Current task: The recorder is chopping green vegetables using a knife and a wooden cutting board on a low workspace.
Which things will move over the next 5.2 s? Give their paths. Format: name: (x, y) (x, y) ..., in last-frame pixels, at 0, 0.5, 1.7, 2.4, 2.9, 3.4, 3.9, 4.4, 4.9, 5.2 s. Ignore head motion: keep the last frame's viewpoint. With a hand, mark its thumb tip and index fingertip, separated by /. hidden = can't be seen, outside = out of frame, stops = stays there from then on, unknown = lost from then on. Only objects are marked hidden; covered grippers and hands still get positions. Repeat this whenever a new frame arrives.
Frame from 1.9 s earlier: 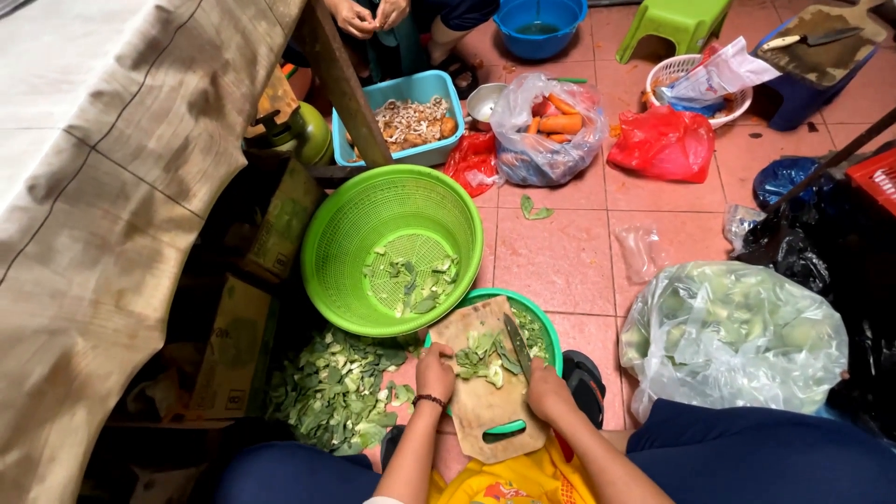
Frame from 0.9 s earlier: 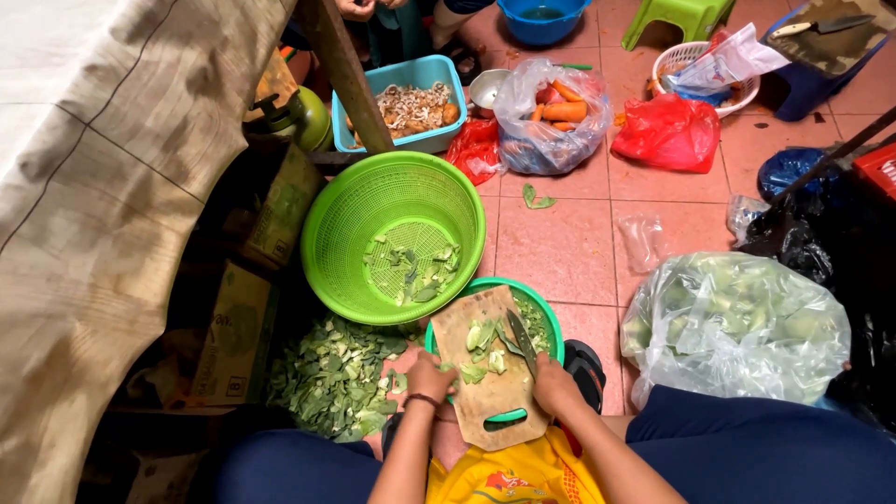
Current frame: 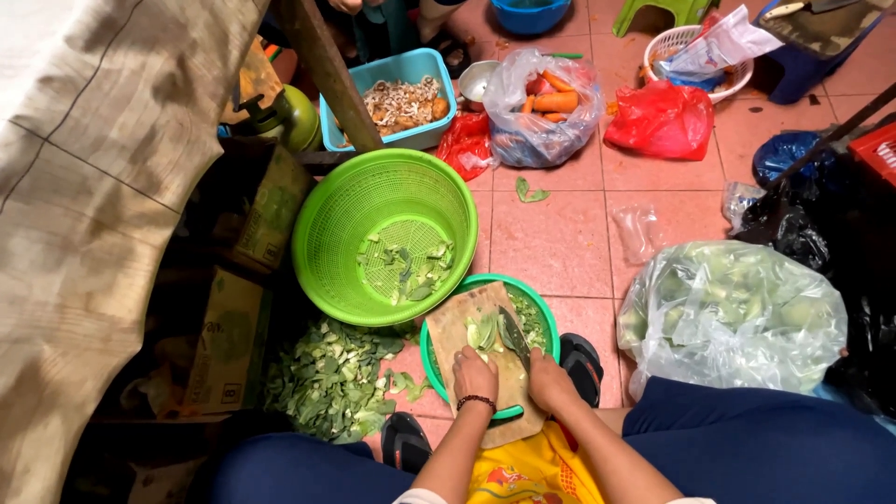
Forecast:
kitchen knife with red handle: (518, 344) (518, 342) (500, 348) (499, 357) (496, 358) (494, 354) (499, 362) (505, 369) (492, 358) (500, 366)
bunch of green vegetable pieces: (484, 339) (480, 335) (482, 347) (479, 347) (482, 355) (484, 361) (486, 361) stops
left hand: (487, 359)/(473, 357) (477, 336)/(458, 334) (473, 363)/(468, 351) (488, 372)/(472, 341) (482, 379)/(478, 360) (485, 388)/(489, 382) (485, 378)/(480, 361) (481, 366)/(481, 353) stops
right hand: (534, 368)/(536, 360) (531, 364)/(534, 361) (521, 373)/(522, 366) (520, 378)/(521, 369) (515, 380)/(517, 373) (516, 378)/(516, 368) (523, 387)/(523, 377) (532, 398)/(532, 390) (515, 383)/(516, 373) (527, 391)/(528, 381)

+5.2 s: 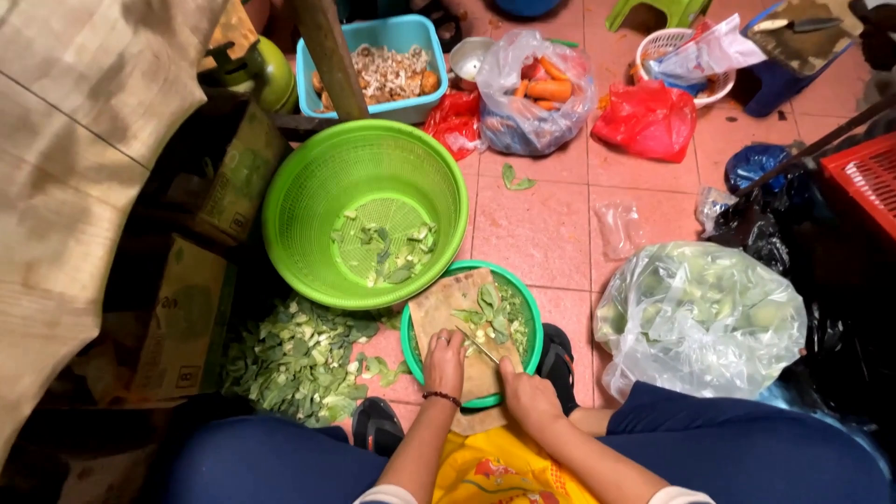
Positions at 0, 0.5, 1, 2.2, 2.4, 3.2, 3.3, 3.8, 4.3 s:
left hand: (462, 351)/(462, 341) (465, 355)/(462, 341) (473, 359)/(471, 351) (469, 354)/(466, 345) (493, 376)/(469, 349) (473, 357)/(469, 348) (470, 362)/(468, 352) (472, 355)/(468, 347) (476, 351)/(468, 348)
right hand: (511, 379)/(512, 369) (498, 371)/(494, 350) (508, 379)/(509, 365) (507, 378)/(508, 367) (506, 378)/(509, 371) (511, 377)/(511, 368) (512, 376)/(513, 367) (507, 374)/(507, 364) (517, 380)/(506, 371)

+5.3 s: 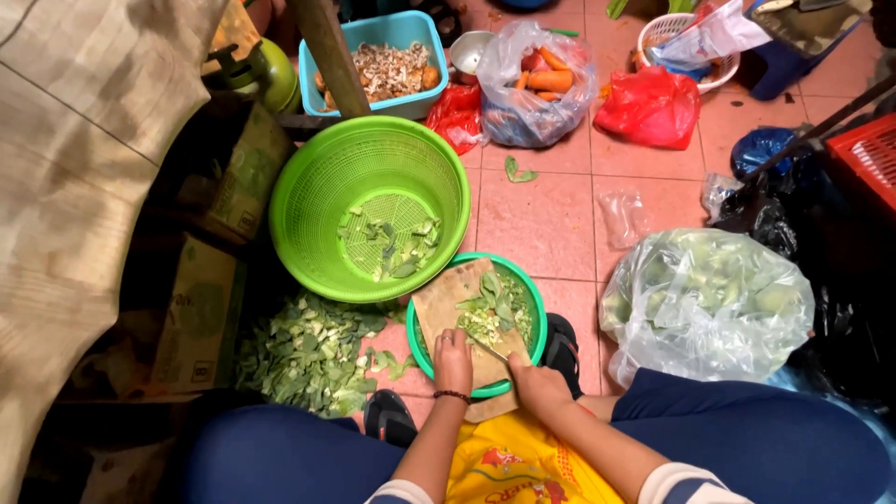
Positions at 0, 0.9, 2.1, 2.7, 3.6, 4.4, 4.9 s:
bunch of green vegetable pieces: (480, 325) (484, 322) (483, 325) (484, 323) (494, 312) (498, 307) (490, 302)
left hand: (467, 348)/(464, 335) (472, 348)/(473, 338) (462, 350)/(466, 349) (459, 348)/(462, 349) (485, 298)/(484, 301) (490, 286)/(474, 279) (483, 284)/(482, 285)
right hand: (522, 377)/(521, 367) (519, 369)/(516, 349) (521, 383)/(517, 366) (516, 379)/(514, 369) (511, 377)/(511, 368) stops

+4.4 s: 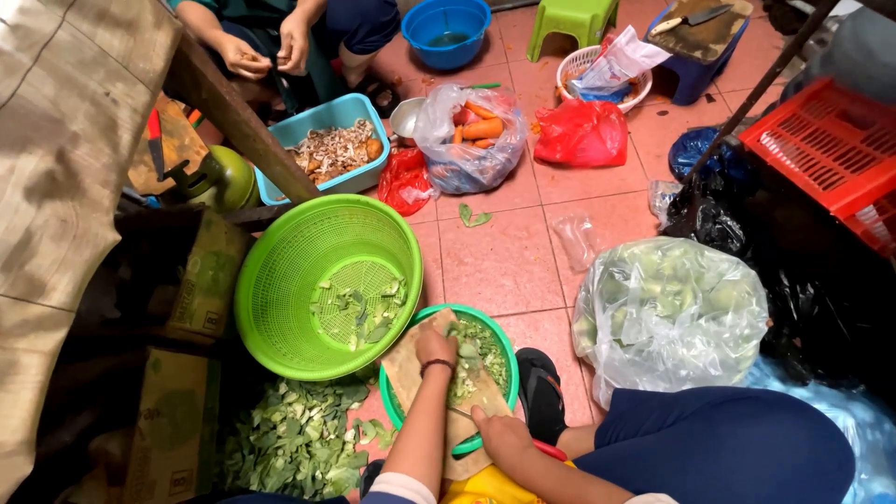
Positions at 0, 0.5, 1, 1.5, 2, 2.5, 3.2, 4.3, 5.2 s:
kitchen knife with red handle: (465, 414) (464, 417) (470, 420) (470, 386) (466, 386) (462, 389) stops
bunch of green vegetable pieces: (462, 356) (455, 351) (449, 355) (441, 374) (439, 372) (445, 369) (446, 366) stops
left hand: (451, 337)/(435, 332) (444, 335)/(445, 336) (458, 340)/(451, 329) (430, 386)/(428, 378) (451, 396)/(423, 385) (426, 386)/(428, 378) (432, 386)/(432, 378) (438, 403)/(440, 396) (445, 405)/(439, 401)
right hand: (485, 425)/(484, 417) (481, 426)/(479, 417) (482, 424)/(479, 415) (491, 407)/(488, 381) (490, 407)/(491, 392) (491, 409)/(489, 397) (496, 417)/(497, 411) stops

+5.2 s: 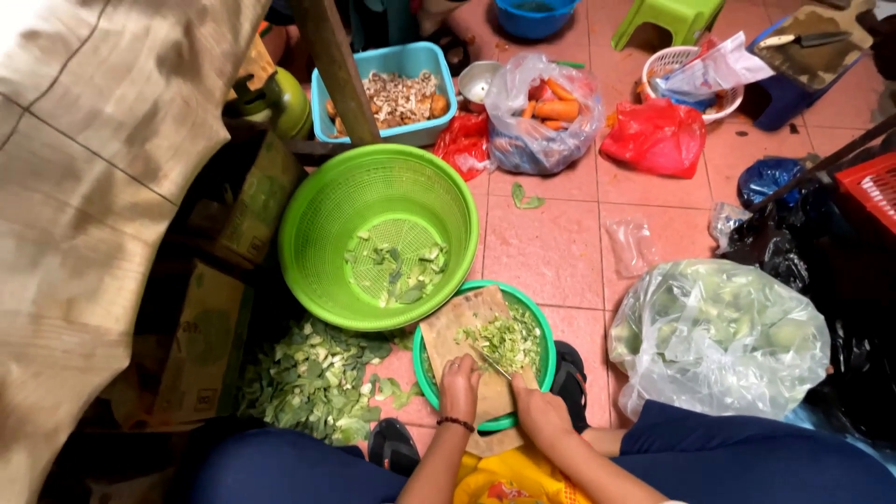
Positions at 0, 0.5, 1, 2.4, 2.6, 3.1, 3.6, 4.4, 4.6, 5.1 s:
kitchen knife with red handle: (498, 368) (502, 371) (501, 383) (492, 378) (494, 382) (488, 361) (483, 387) (477, 373) (492, 366) (494, 357)
wooden cutting board: (480, 370) (480, 370) (480, 370) (480, 370) (480, 370) (480, 370) (478, 368) (464, 384) (451, 394) (433, 401)
bunch of green vegetable pieces: (493, 342) (496, 339) (497, 346) (500, 344) (499, 344) (500, 345) (500, 345) (501, 353) (514, 337) (514, 337)
left hand: (478, 376)/(474, 370) (474, 370)/(472, 361) (474, 374)/(472, 369) (464, 367)/(474, 375) (466, 371)/(466, 372) (453, 370)/(450, 372) (438, 363)/(422, 359) (427, 373)/(417, 371) (412, 382)/(401, 384) (385, 391)/(378, 386)
right hand: (522, 396)/(523, 386) (530, 399)/(529, 387) (528, 410)/(527, 400) (517, 401)/(517, 391) (521, 407)/(521, 401) (513, 382)/(515, 379) (506, 403)/(505, 398) (503, 389)/(502, 378) (508, 379)/(508, 374) (513, 379)/(510, 371)

